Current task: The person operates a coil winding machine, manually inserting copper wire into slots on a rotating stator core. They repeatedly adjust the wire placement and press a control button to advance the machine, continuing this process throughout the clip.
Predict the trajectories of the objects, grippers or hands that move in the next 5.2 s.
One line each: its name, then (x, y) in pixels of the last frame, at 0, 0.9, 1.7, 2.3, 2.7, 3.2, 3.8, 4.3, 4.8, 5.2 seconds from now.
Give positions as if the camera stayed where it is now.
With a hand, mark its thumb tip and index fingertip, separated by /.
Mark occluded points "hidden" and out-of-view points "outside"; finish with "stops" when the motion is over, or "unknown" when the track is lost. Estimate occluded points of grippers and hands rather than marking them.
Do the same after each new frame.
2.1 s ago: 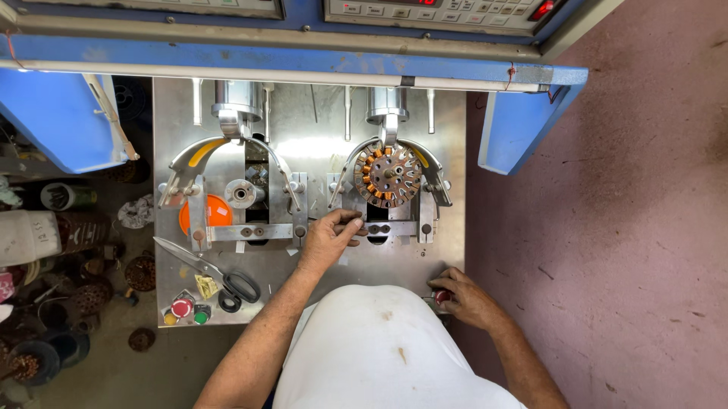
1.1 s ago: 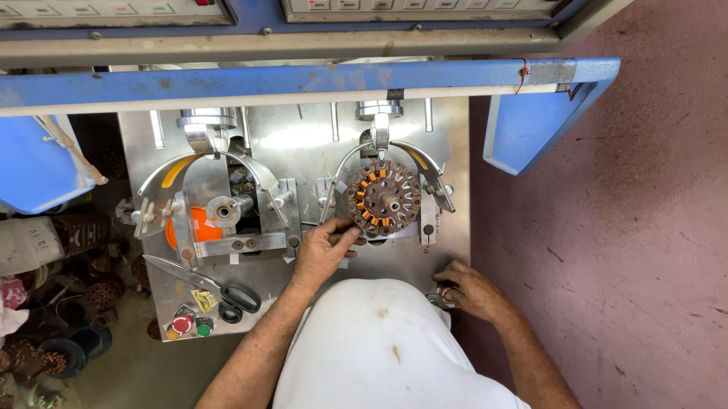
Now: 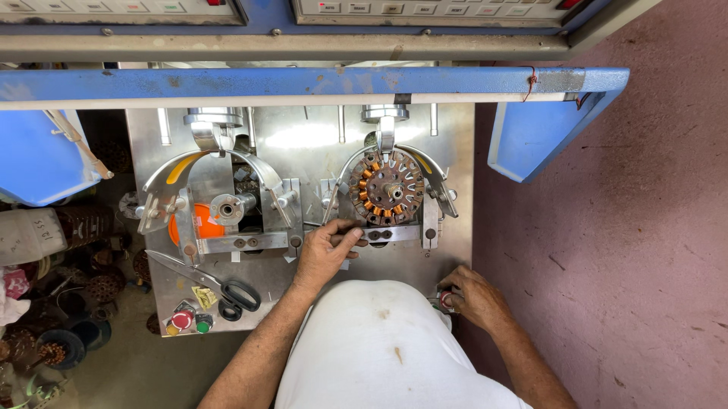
round stator core with copper windings: (387, 189) (387, 189) (384, 173) (383, 174) (383, 173) (386, 176) (379, 173) (381, 174) (386, 175) (388, 179)
left hand: (358, 232)/(359, 228) (367, 224)/(355, 201) (372, 190)/(358, 168) (377, 194)/(363, 174) (376, 176)/(362, 154) (347, 166)/(373, 163) (344, 158)/(357, 158) (343, 162)/(369, 159) (374, 184)/(357, 162) (375, 212)/(365, 189)
right hand: (448, 303)/(442, 287) (446, 275)/(449, 265) (426, 104)/(429, 115) (423, 104)/(430, 129) (410, 108)/(417, 128) (401, 108)/(411, 119) (388, 166)/(373, 151) (400, 154)/(383, 156) (445, 297)/(441, 275) (440, 308)/(454, 289)

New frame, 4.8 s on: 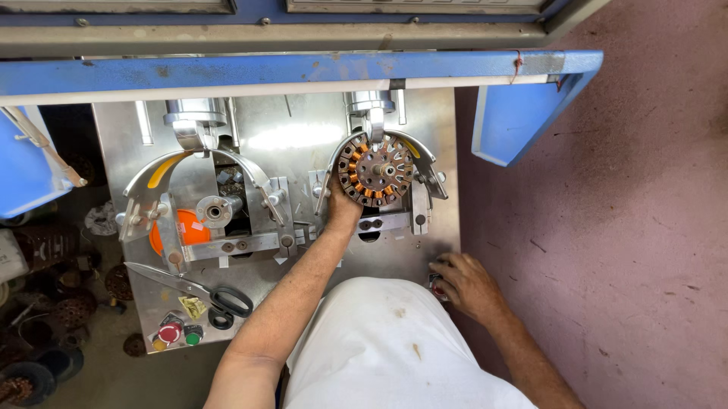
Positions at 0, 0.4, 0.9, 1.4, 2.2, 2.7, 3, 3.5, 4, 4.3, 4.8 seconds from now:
left hand: (364, 179)/(345, 159) (367, 206)/(356, 184) (368, 231)/(366, 228) (362, 226)/(361, 226) stops
right hand: (438, 286)/(433, 265) (433, 299)/(445, 279) (424, 307)/(443, 272) (425, 299)/(434, 269) (425, 297)/(432, 272) stops

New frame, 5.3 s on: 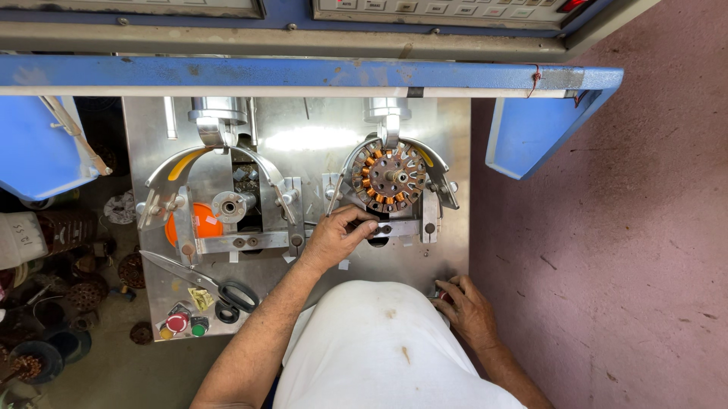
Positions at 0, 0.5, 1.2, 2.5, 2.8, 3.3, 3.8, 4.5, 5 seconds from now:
left hand: (375, 226)/(371, 226) (375, 226)/(372, 225) (373, 227)/(372, 214) (378, 200)/(376, 187) stops
right hand: (433, 304)/(439, 283) (433, 306)/(439, 285) (417, 194)/(415, 173) (422, 178)/(405, 164) stops

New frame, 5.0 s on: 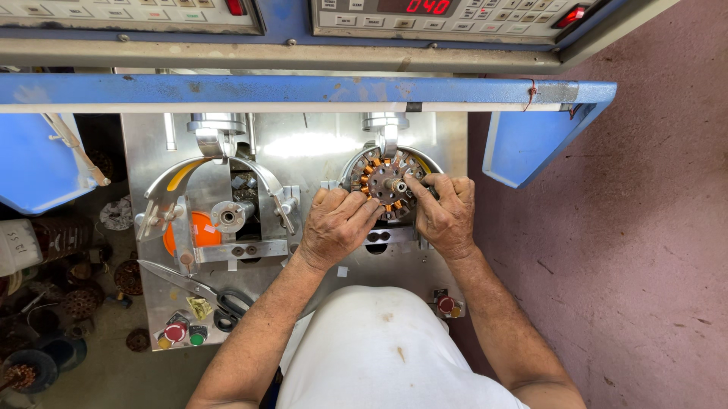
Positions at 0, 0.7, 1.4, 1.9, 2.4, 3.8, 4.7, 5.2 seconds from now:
round stator core with copper windings: (384, 184) (385, 184) (385, 186) (384, 186) (384, 188) (394, 214) (392, 206) (390, 205)
right hand: (423, 189)/(407, 177) (423, 189)/(407, 177) (423, 191)/(407, 179) (424, 191)/(408, 178) (420, 198)/(408, 184) (439, 315)/(441, 292) stops

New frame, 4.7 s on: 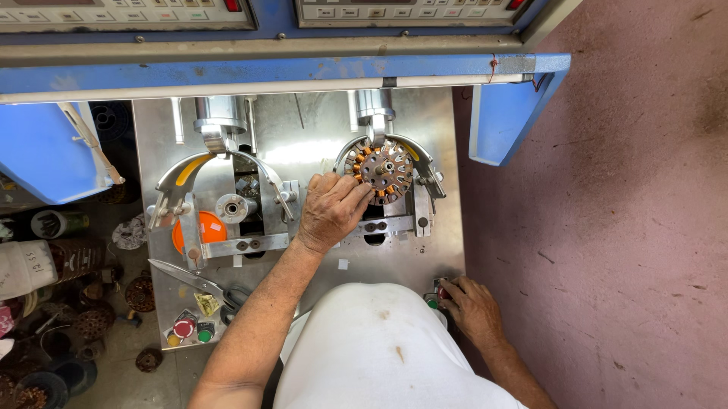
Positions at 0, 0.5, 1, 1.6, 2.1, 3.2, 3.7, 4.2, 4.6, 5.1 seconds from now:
round stator core with copper windings: (379, 170) (380, 172) (381, 171) (381, 180) (383, 189) (390, 175) (390, 175) (390, 175) (390, 175) (410, 167)
left hand: (370, 196)/(368, 187) (370, 196)/(368, 187) (370, 196)/(367, 185) (372, 200)/(368, 191) (371, 204)/(369, 196) (343, 251)/(340, 244) (347, 252)/(337, 248) (388, 245)/(382, 240) (381, 220)/(373, 207) (381, 167)/(387, 155)

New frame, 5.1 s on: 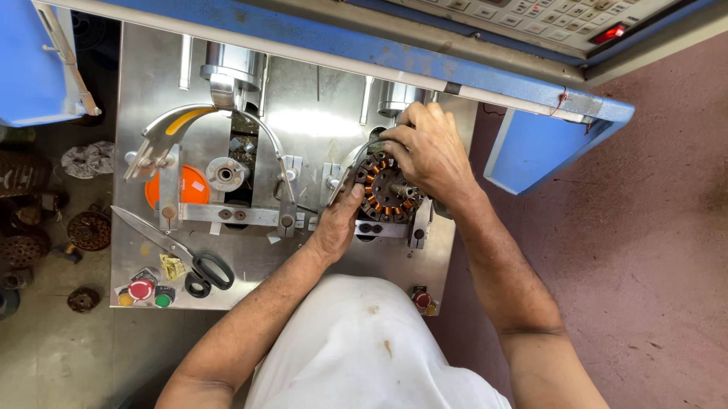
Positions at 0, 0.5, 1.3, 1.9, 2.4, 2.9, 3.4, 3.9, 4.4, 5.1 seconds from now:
left hand: (361, 188)/(369, 171) (353, 175)/(369, 165) (358, 177)/(366, 164) (355, 180)/(364, 171) (364, 232)/(364, 215) (370, 249)/(371, 235) (364, 241)/(364, 227) (369, 233)/(369, 218) (375, 234)/(374, 219) (381, 230)/(378, 214)
right hand: (380, 150)/(385, 138) (376, 142)/(378, 133) (386, 155)/(388, 145) (397, 163)/(398, 148) (418, 310)/(422, 287) (409, 311)/(428, 286) (405, 309)/(432, 281) (403, 304)/(426, 276) (410, 289)/(429, 264) (416, 272)/(429, 253)

